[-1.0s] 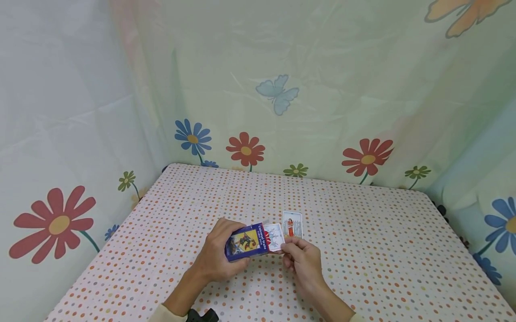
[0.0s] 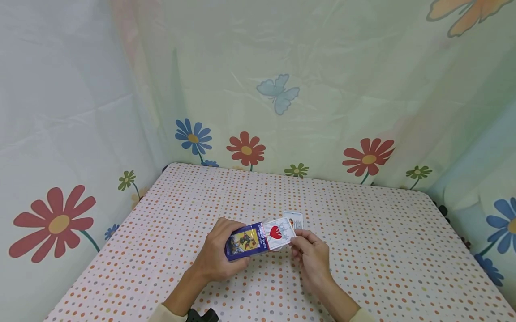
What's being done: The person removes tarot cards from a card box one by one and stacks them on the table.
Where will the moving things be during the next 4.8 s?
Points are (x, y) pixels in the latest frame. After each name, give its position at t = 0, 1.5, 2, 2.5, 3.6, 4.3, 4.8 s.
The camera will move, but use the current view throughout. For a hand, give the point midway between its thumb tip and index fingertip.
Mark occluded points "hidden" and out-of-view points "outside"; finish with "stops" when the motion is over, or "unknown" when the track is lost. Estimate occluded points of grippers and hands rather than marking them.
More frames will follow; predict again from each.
tarot card with red heart: (277, 233) (293, 227) stops
right hand: (304, 235) (316, 215) (315, 212) stops

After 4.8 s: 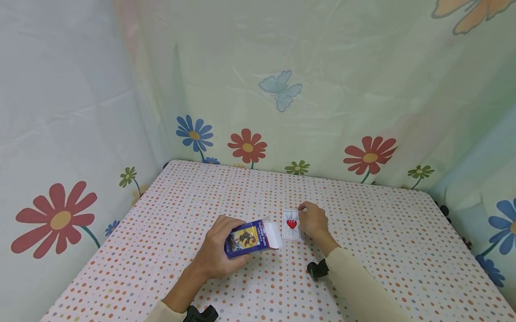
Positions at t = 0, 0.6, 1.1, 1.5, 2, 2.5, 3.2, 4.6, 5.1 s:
right hand: (312, 210) (311, 211) (314, 211) (313, 211) (298, 216) (283, 228) (279, 237) (285, 241) (288, 240)

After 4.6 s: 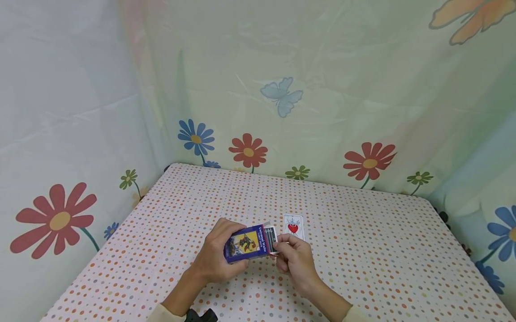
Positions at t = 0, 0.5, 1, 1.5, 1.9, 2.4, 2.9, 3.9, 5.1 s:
dark striped tarot card: (272, 239) (272, 239) (275, 236) (280, 233) (284, 235) (290, 233) (293, 228) stops
right hand: (286, 245) (288, 244) (297, 241) (306, 233) (309, 232) (314, 223) (316, 217) (314, 211) (312, 215)

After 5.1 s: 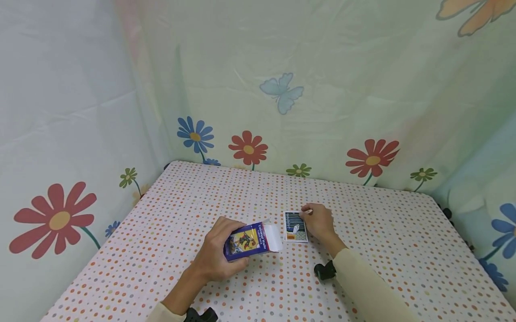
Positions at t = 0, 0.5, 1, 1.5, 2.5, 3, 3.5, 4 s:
right hand: (313, 212) (312, 214) (313, 213) (314, 213) (293, 215) (290, 228) (283, 239) (281, 245)

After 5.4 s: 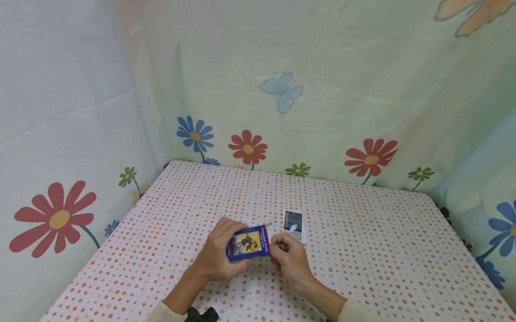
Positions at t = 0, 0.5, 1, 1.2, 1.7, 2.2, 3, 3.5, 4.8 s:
tarot card with orange-robed figure: hidden (270, 237) (272, 236) (273, 235) (274, 231) (275, 228) (282, 225) (288, 225) (294, 225)
right hand: (280, 246) (283, 249) (291, 243) (292, 242) (297, 235) (301, 230) (311, 220) (312, 215) (313, 209)

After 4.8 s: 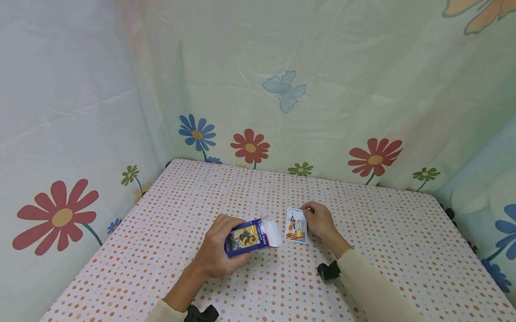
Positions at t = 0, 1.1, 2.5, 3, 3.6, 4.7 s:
right hand: (315, 209) (315, 208) (313, 211) (315, 207) (297, 213) (288, 219)

